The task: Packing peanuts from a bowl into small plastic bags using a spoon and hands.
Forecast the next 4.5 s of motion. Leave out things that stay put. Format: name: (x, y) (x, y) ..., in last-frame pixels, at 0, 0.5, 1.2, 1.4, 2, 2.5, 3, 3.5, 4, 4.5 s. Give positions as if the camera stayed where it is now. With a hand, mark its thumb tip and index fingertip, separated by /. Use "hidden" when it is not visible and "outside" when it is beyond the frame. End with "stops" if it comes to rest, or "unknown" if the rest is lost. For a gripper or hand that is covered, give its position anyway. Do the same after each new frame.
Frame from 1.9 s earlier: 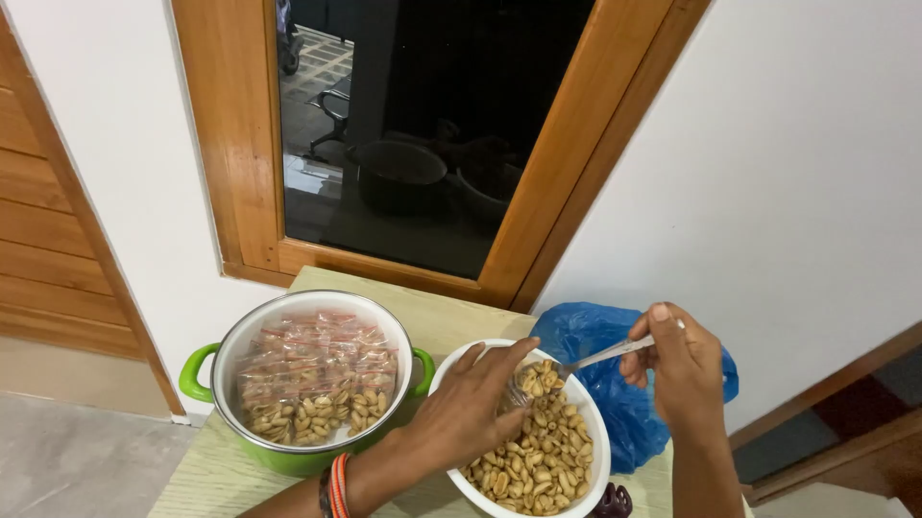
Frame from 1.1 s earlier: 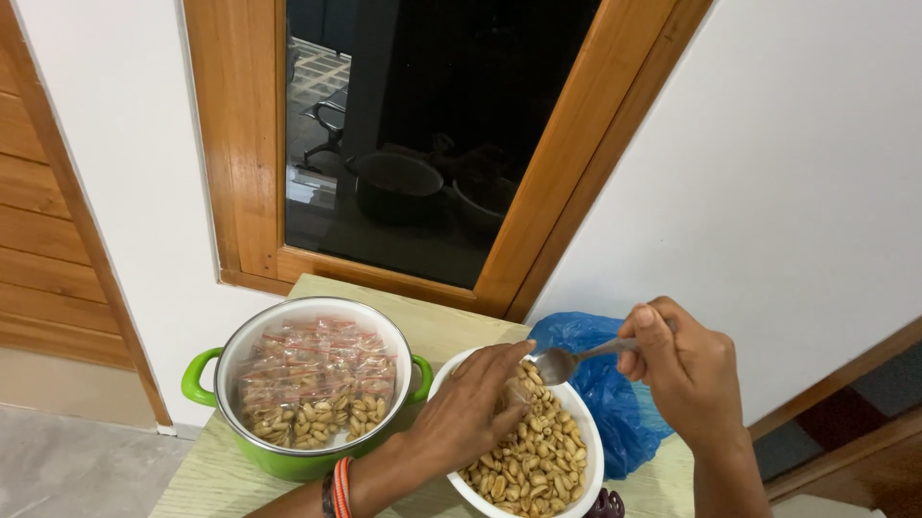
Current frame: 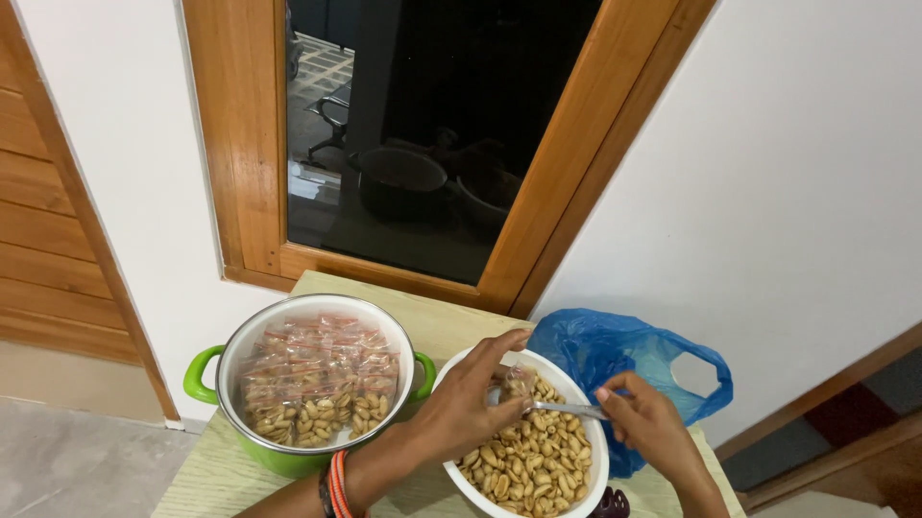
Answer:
left hand: (525, 406)/(531, 331) (529, 404)/(535, 333) (524, 392)/(524, 344) (524, 403)/(529, 345) (521, 405)/(531, 343) (524, 397)/(530, 347) (515, 382)/(520, 346) (508, 377)/(506, 355) (506, 376)/(504, 352) (521, 391)/(515, 342)
right hand: (599, 387)/(598, 403) (535, 404)/(516, 391) (524, 378)/(534, 382) (527, 375)/(538, 384) (533, 382)/(539, 378) (530, 383)/(533, 381) (525, 389)/(523, 386) (525, 386)/(526, 366) (528, 389)/(528, 368) (536, 379)/(536, 367)

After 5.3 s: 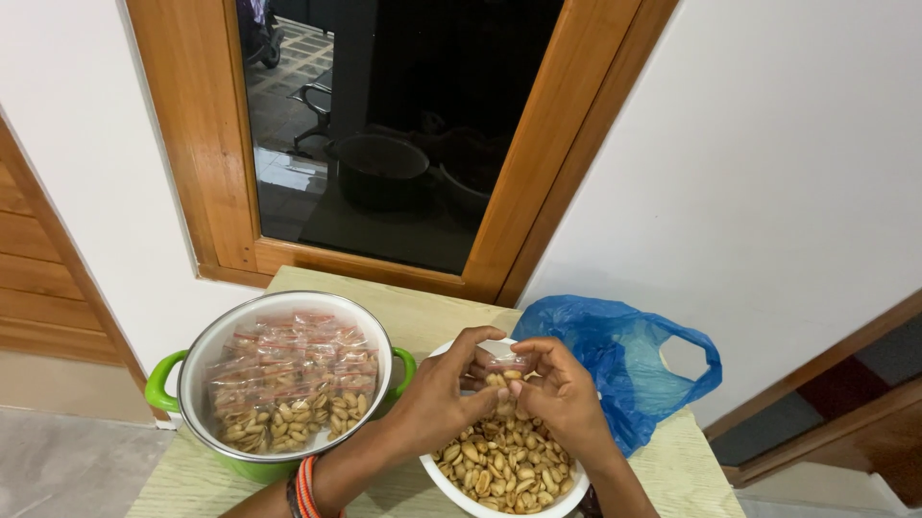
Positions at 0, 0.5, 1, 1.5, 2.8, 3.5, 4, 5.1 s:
small clear plastic bag of peanuts: (503, 377) (506, 366) (511, 363) (517, 360) (501, 388) (496, 372) (492, 372) (495, 380)
left hand: (510, 389)/(507, 337) (505, 392)/(503, 334) (499, 382)/(499, 337) (511, 391)/(505, 339) (499, 372)/(503, 375) (507, 385)/(492, 339) (512, 389)/(497, 325) (505, 394)/(505, 335)
right hand: (513, 381)/(512, 350) (510, 382)/(516, 343) (515, 376)/(521, 339) (515, 378)/(526, 333) (514, 376)/(515, 362) (518, 366)/(523, 371) (502, 374)/(511, 387) (495, 390)/(491, 373)

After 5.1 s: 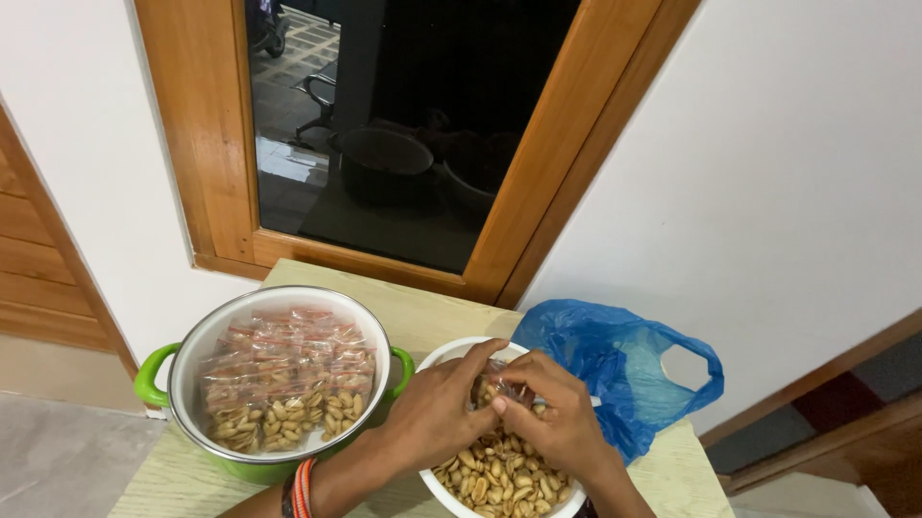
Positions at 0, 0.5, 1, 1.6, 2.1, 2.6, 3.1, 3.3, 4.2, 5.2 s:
metal spoon: hidden hidden hidden hidden hidden (538, 399) (528, 377) (526, 376) (554, 401) (584, 375)
left hand: (506, 402)/(507, 341) (507, 404)/(507, 341) (506, 406)/(509, 345) (514, 411)/(492, 384) (505, 407)/(491, 380) (503, 394)/(491, 373) (504, 397)/(502, 351) (505, 397)/(501, 347) stops
right hand: (495, 397)/(491, 379) (508, 378)/(502, 382) (509, 383)/(500, 395) (513, 378)/(506, 397) (523, 374)/(515, 389) (560, 402)/(563, 386) (561, 379)/(560, 366) (550, 377)/(540, 372) (572, 357)/(571, 374) (617, 341)/(602, 360)

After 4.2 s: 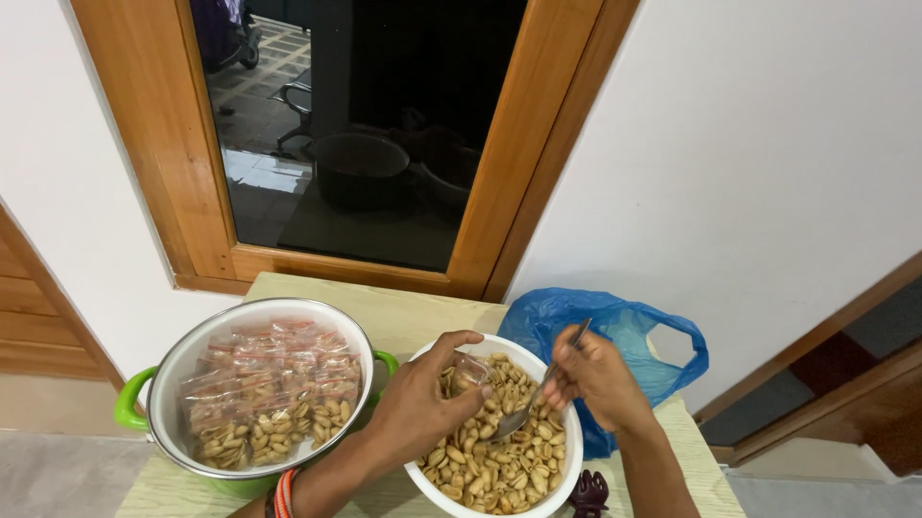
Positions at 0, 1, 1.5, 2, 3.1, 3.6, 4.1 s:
metal spoon: (540, 388) (567, 361) (554, 345) (549, 355) (552, 359) (537, 367) (544, 349)
right hand: (555, 344)/(556, 360) (596, 325)/(584, 344) (582, 335)/(558, 345) (584, 335)/(559, 348) (581, 339)/(556, 358) (558, 333)/(541, 361) (569, 334)/(549, 347)

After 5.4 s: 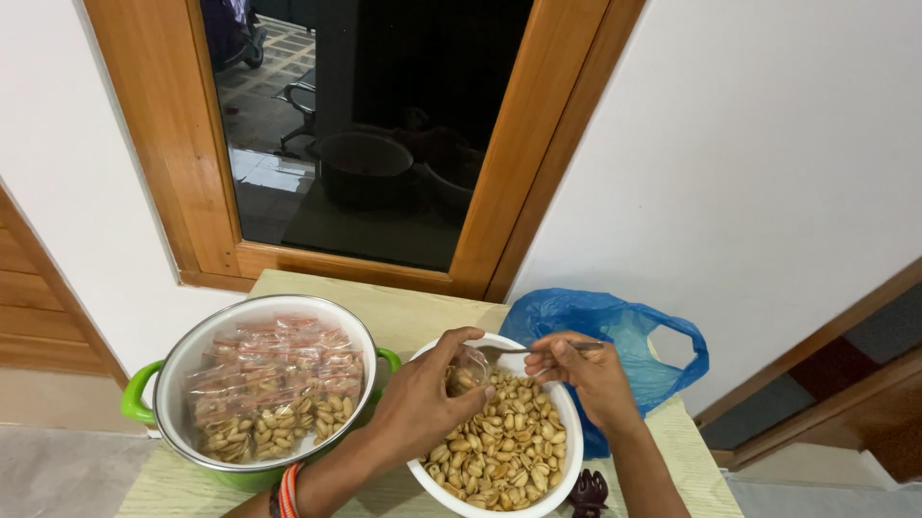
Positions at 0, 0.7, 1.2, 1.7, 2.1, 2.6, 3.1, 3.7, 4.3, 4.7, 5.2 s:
metal spoon: (527, 351) (546, 365) (559, 355) (553, 357) (547, 357) (557, 373) (566, 364) (517, 392) (512, 359) (507, 387) (495, 408)
small clear plastic bag of peanuts: (465, 370) (468, 370) (468, 370) (468, 371) (466, 372) (468, 370) (468, 370) (448, 354) (443, 344) stops
left hand: (489, 389)/(481, 333) (485, 391)/(481, 334) (491, 391)/(481, 333) (487, 391)/(481, 334) (487, 393)/(481, 334) (487, 393)/(482, 336) (490, 391)/(480, 333) (473, 363)/(452, 310) (465, 351)/(440, 298) stops
right hand: (554, 345)/(533, 350) (578, 341)/(556, 358) (591, 333)/(570, 348) (583, 336)/(562, 350) (574, 338)/(554, 352) (572, 331)/(557, 365) (595, 323)/(573, 359) (552, 371)/(531, 384) (536, 369)/(509, 361) (542, 390)/(516, 389) (530, 417)/(502, 413)

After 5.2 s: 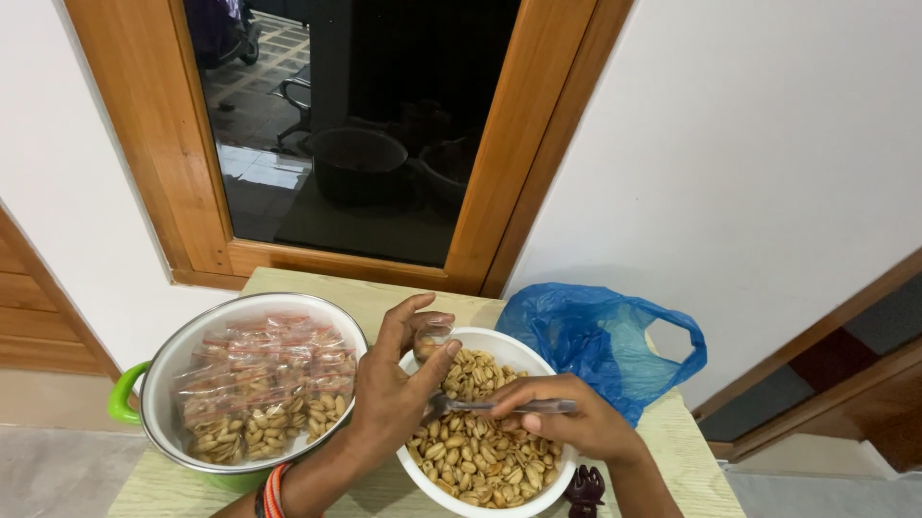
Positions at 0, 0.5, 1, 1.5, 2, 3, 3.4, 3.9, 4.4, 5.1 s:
metal spoon: (487, 406) (572, 412) (564, 396) (552, 345) (548, 340) (530, 353) (545, 369) (539, 381) (553, 347) (546, 353)
small clear plastic bag of peanuts: (431, 340) (442, 354) (447, 355) (449, 358) (455, 364) stops
left hand: (454, 347)/(430, 294) (465, 360)/(444, 307) (470, 367)/(456, 313) (475, 371)/(460, 314) (478, 383)/(470, 323) stops
right hand: (522, 414)/(493, 410) (618, 374)/(596, 395) (606, 372)/(583, 382) (590, 330)/(568, 338) (586, 325)/(564, 336) (563, 347)/(539, 355) (587, 341)/(564, 358) (576, 352)/(555, 370) (589, 325)/(569, 341) (585, 333)/(563, 347)

